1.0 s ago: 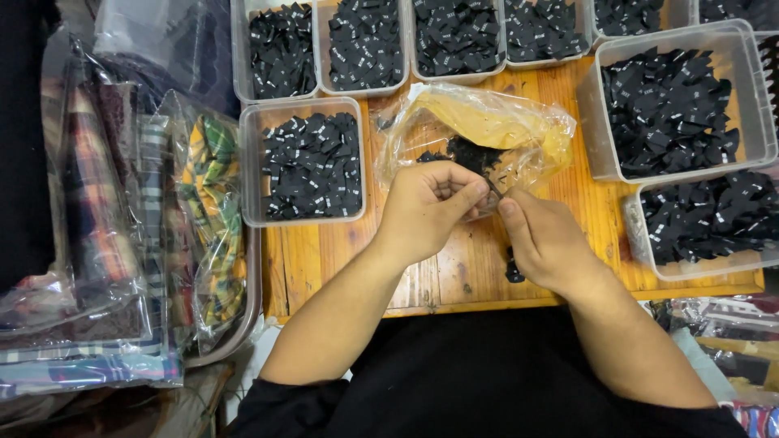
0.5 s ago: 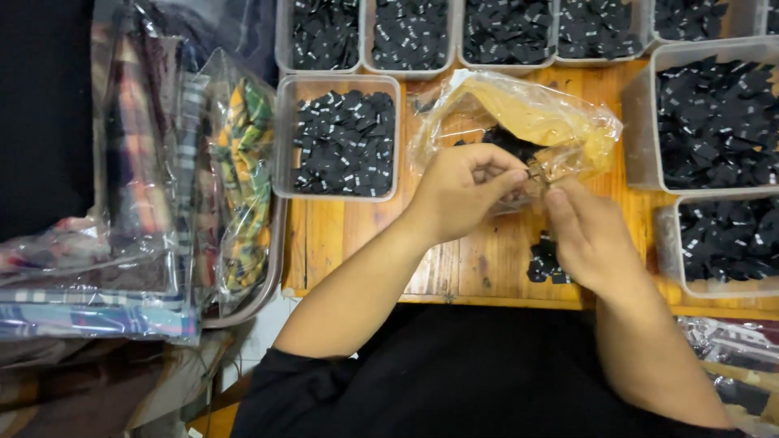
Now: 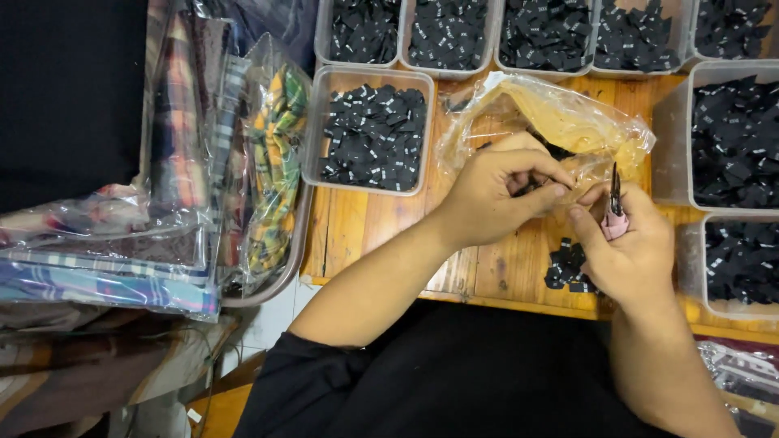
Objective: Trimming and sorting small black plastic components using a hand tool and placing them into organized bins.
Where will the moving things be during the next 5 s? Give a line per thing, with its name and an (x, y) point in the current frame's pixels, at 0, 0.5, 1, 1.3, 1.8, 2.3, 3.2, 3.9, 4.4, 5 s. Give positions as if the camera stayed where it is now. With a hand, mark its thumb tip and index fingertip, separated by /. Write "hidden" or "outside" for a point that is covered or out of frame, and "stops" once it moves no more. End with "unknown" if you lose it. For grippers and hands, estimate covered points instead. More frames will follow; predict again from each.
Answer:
pink-handled thread snips: (615, 213) (620, 214) (624, 208) (621, 214) (631, 207) (633, 196) (581, 191) (567, 188) (563, 186) (554, 185)
small black plastic component: (565, 183) (568, 190) (571, 196) (571, 192) (569, 180) (574, 183) (568, 171) (567, 173) (564, 172) (552, 170)
left hand: (565, 190)/(570, 184) (569, 194)/(572, 189) (571, 201)/(580, 158) (567, 187)/(585, 170) (575, 189)/(580, 168) (564, 180)/(577, 165) (563, 173)/(567, 170) (564, 176)/(567, 174) (561, 173)/(564, 173) (546, 170)/(549, 169)
right hand: (576, 208)/(586, 202) (581, 203)/(588, 200) (581, 197)/(585, 188) (576, 194)/(583, 189) (586, 198)/(585, 181) (586, 195)/(584, 186) (598, 195)/(560, 218) (582, 196)/(557, 217) (573, 192)/(557, 214) (563, 187)/(553, 216)

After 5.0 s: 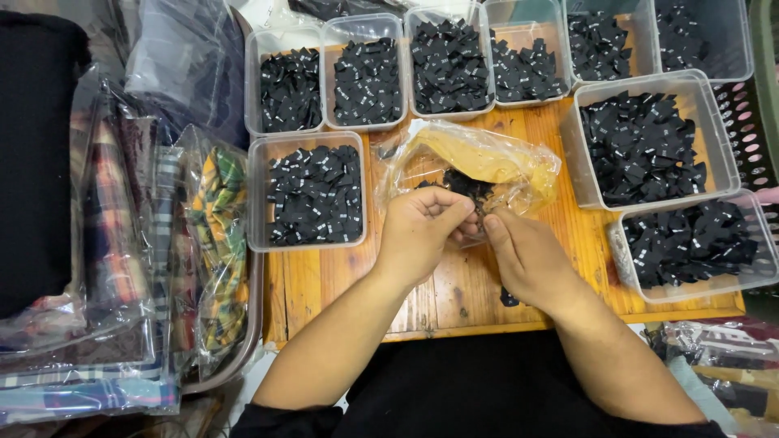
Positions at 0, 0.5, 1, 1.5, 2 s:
pink-handled thread snips: (481, 215) (476, 214) (506, 198) (558, 221) (569, 234)
small black plastic component: (475, 203) (469, 203) (461, 191) (464, 189) (449, 158)
left hand: (469, 204)/(472, 203) (462, 205)/(467, 201) (453, 191)/(464, 189) (457, 196)/(466, 185) (439, 164)/(440, 152)
right hand: (487, 216)/(488, 242) (488, 211)/(486, 241) (517, 195)/(507, 236) (573, 224)/(547, 249) (583, 236)/(554, 257)

